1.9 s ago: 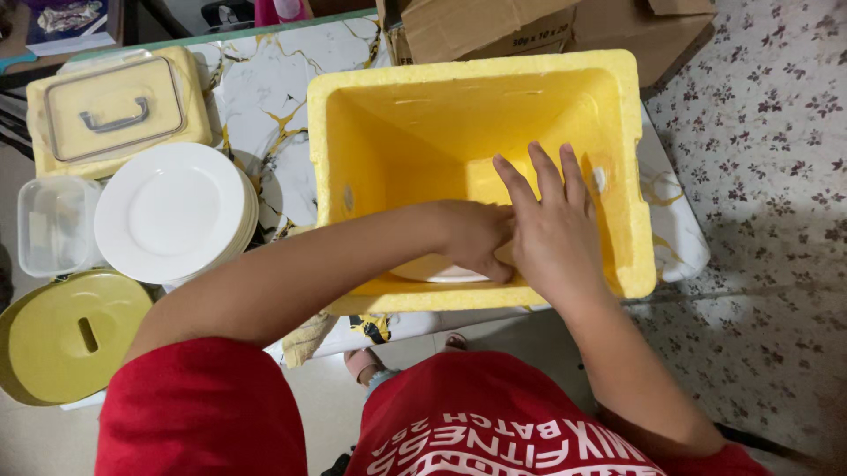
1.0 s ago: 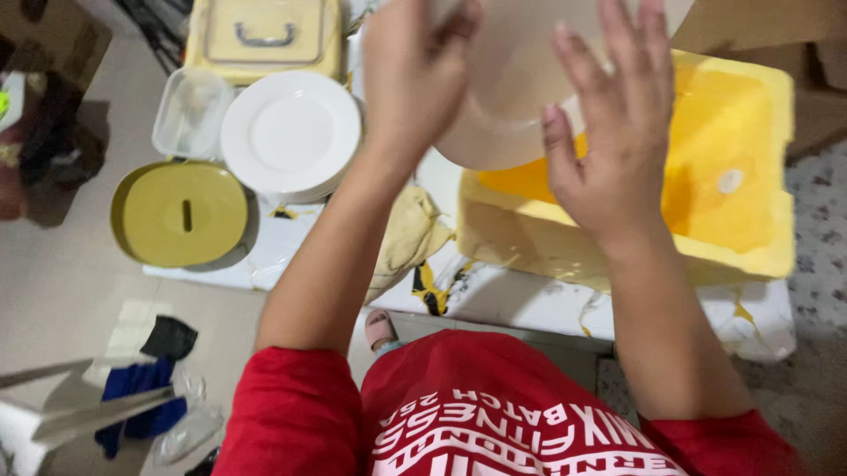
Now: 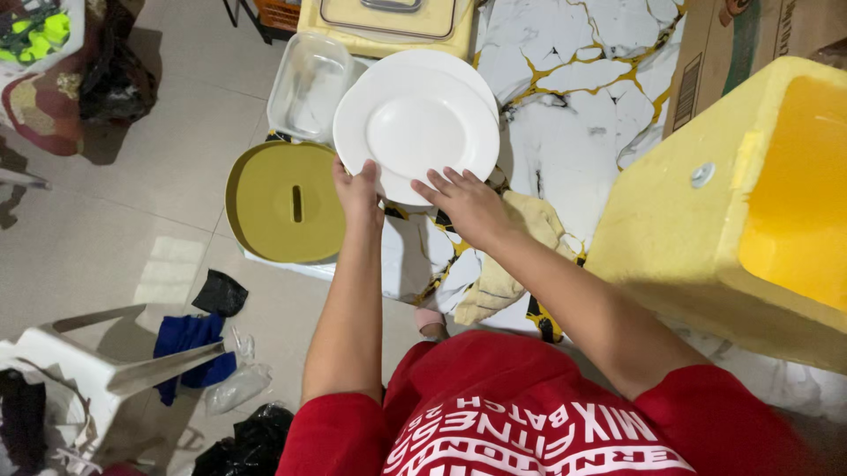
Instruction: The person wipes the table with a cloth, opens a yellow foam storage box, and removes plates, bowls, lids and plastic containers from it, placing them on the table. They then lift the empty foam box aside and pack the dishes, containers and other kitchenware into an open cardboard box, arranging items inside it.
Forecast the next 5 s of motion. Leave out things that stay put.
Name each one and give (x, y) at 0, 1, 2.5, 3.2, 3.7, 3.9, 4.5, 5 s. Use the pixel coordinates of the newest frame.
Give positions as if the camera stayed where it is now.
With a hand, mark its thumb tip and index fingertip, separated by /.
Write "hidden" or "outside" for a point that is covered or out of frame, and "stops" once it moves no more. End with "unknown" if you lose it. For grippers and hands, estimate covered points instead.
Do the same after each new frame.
white dinner plate: (416, 134) (428, 151) stops
yellow foam box: (748, 218) (748, 218) outside outside stops
flat cardboard sheet: outside outside outside outside outside outside outside (552, 42)
left hand: (371, 162)/(346, 148) (469, 141)/(445, 109) outside outside outside outside outside (542, 125)/(501, 113)
right hand: (458, 201)/(415, 181) (513, 170)/(506, 127) outside outside outside outside outside (695, 181)/(727, 107)

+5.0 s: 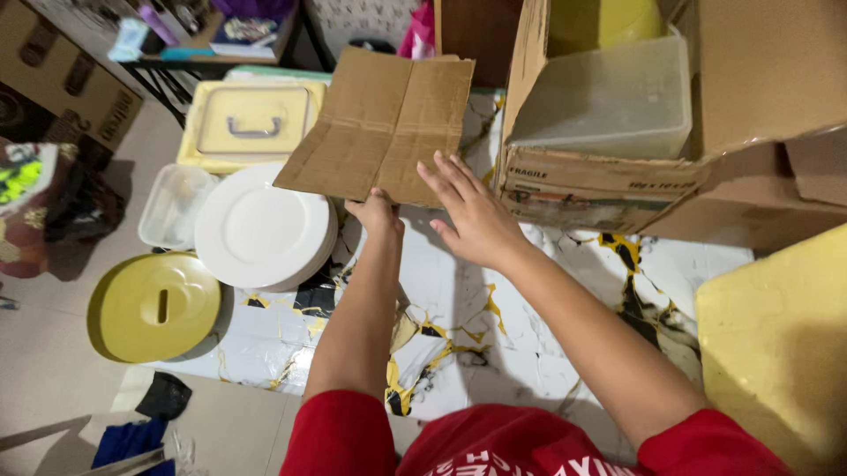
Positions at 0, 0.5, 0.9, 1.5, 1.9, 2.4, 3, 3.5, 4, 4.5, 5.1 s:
flat cardboard sheet: (384, 130) (404, 136) (406, 142) (429, 147) (383, 193) stops
clear tub with hinged lid: (602, 103) (602, 103) (602, 103) (602, 103) (593, 96) (629, 97) (642, 5) (440, 50) (406, 92) (326, 94) (329, 116)
left hand: (381, 193)/(351, 188) (391, 179)/(352, 187) (440, 174)/(427, 179) (471, 180)/(453, 168) (638, 159)/(625, 75) (627, 135)/(631, 69) (575, 17)/outside (325, 92)/(338, 76) (315, 145)/(347, 120) (290, 146)/(301, 143) (275, 142)/(272, 137)
right hand: (435, 222)/(422, 165) (523, 184)/(524, 146) (640, 133)/(683, 90) (647, 109)/(705, 87) (667, 100)/(682, 68) (728, 135)/(683, 113) (625, 116)/(667, 25) (551, 135)/(627, 49) (505, 149)/(534, 85) (432, 160)/(416, 103) (406, 157)/(388, 104)

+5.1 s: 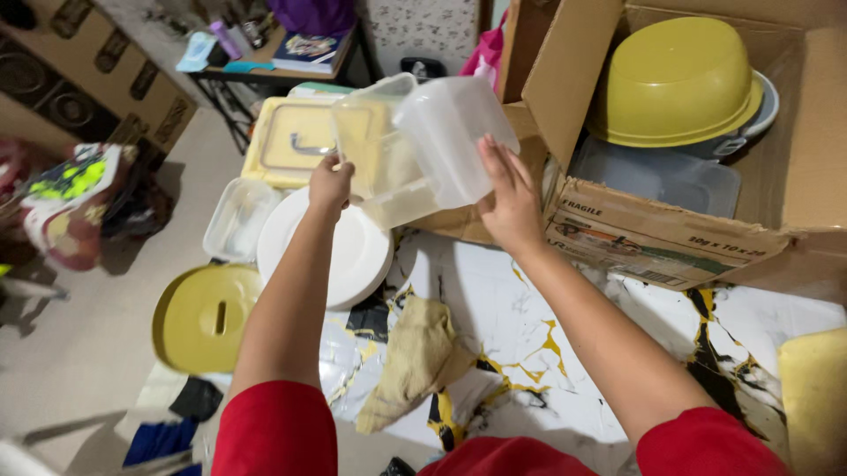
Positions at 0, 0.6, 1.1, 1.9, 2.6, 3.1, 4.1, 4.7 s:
open cardboard box: (682, 185) (682, 185) (682, 185) (682, 185) (690, 157) (681, 163) stops
clear tub with hinged lid: (410, 148) (455, 161) (453, 160) (495, 171) stops
olive-yellow plastic bowl: (675, 82) (675, 82) (675, 82) (675, 82) (690, 76) (546, 1) (441, 129) (443, 133)
round red pot: hidden hidden hidden hidden hidden (667, 102) (667, 102) (687, 92)
left hand: (349, 167)/(345, 162) (391, 184)/(393, 150) (412, 186)/(396, 153) (712, 140)/(763, 81) (679, 145)/(731, 66) (592, 67)/outside (463, 111)/(408, 91) (686, 134)/(716, 45)
right hand: (487, 196)/(482, 146) (491, 223)/(515, 165) (484, 223)/(515, 168) (762, 165)/(772, 141) (729, 198)/(746, 168) (629, 166)/(665, 112) (652, 171)/(689, 120) (707, 169)/(750, 117)

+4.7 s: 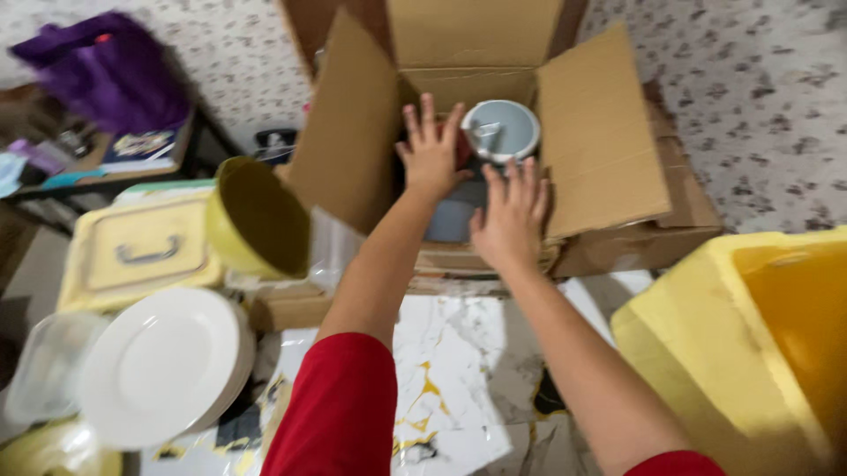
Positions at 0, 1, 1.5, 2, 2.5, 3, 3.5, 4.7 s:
round red pot: (457, 145) (285, 226) (207, 235) (302, 228) (273, 218) stops
left hand: (468, 180)/(459, 108) (314, 279)/(206, 233) (219, 259)/(138, 250) (307, 261)/(271, 212) (339, 255)/(318, 227) (449, 187)/(455, 160) (467, 195)/(441, 177) (439, 184)/(411, 152)
right hand: (479, 213)/(491, 166) (446, 211)/(462, 166) (387, 250)/(391, 205) (369, 259)/(366, 214) (430, 240)/(431, 201) (508, 212)/(513, 173) (506, 210)/(514, 170) (473, 236)/(510, 181)

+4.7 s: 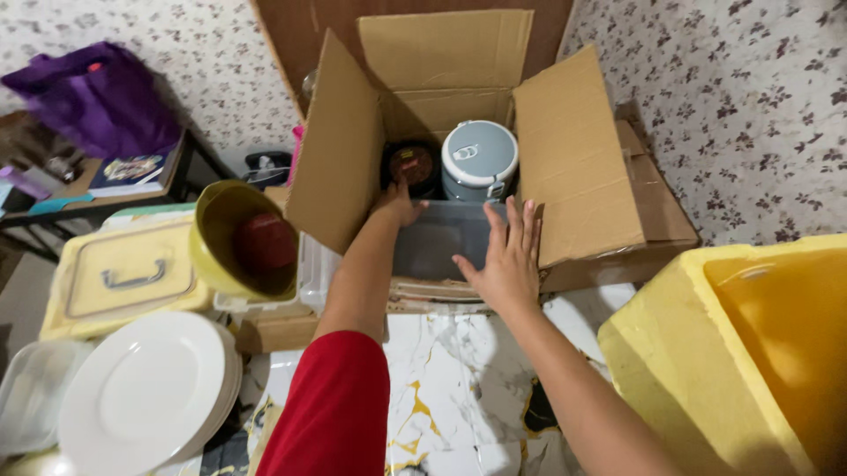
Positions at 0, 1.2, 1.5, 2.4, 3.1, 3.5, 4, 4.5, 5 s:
open cardboard box: (453, 218) (453, 218) (453, 218) (453, 218) (453, 218) (453, 218) (453, 218) (453, 218) (458, 239)
large clear rectangular container: (447, 239) (445, 202) (434, 126) (35, 271) (91, 263) (111, 261) (116, 275) stops
left hand: (426, 205)/(397, 174) (422, 173)/(404, 145) (350, 111)/(336, 102) (20, 326)/(64, 327) (90, 278)/(122, 292) (125, 280)/(132, 279) (164, 233)/(113, 217) (476, 260)/(482, 224) (369, 249)/(347, 198)
right hand: (457, 259)/(490, 204) (459, 249)/(507, 196) (443, 255)/(503, 196) (162, 364)/(129, 309) (190, 347)/(175, 308) (204, 352)/(193, 313) (255, 294)/(244, 267) (470, 227)/(468, 208) (466, 255)/(475, 238)

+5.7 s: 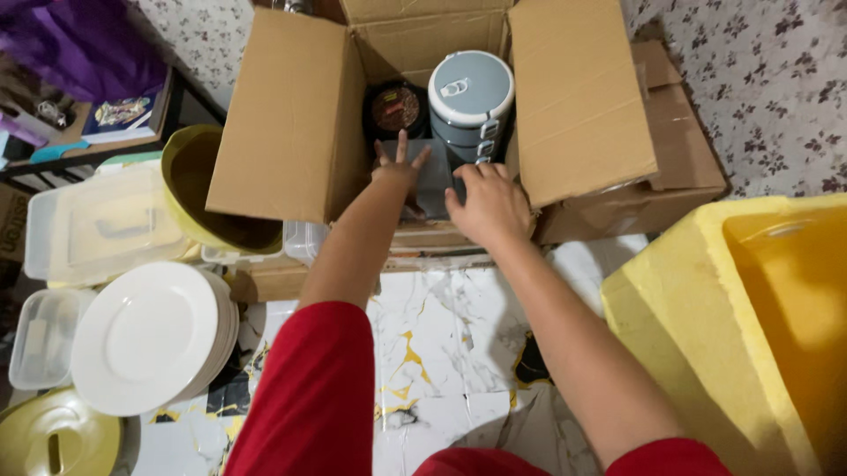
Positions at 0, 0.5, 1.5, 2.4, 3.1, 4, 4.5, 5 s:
small clear lidded container: (421, 178) (410, 129) (111, 170) (206, 206) (213, 202) stops
translucent plastic tray: hidden (421, 196) hidden hidden (438, 197) (435, 199) (421, 175) (335, 141)
left hand: (420, 214)/(425, 148) (420, 145)/(423, 107) (112, 174)/(81, 154) (251, 243)/(256, 201) (409, 157)/(409, 153) (415, 191)/(396, 179) (429, 164)/(387, 137) (301, 133)/(236, 109)
right hand: (449, 191)/(459, 175) (459, 191)/(468, 164) (248, 247)/(220, 211) (320, 207)/(304, 168) (471, 197)/(472, 147) (466, 188)/(469, 131) (459, 181)/(463, 131) (384, 183)/(387, 139)

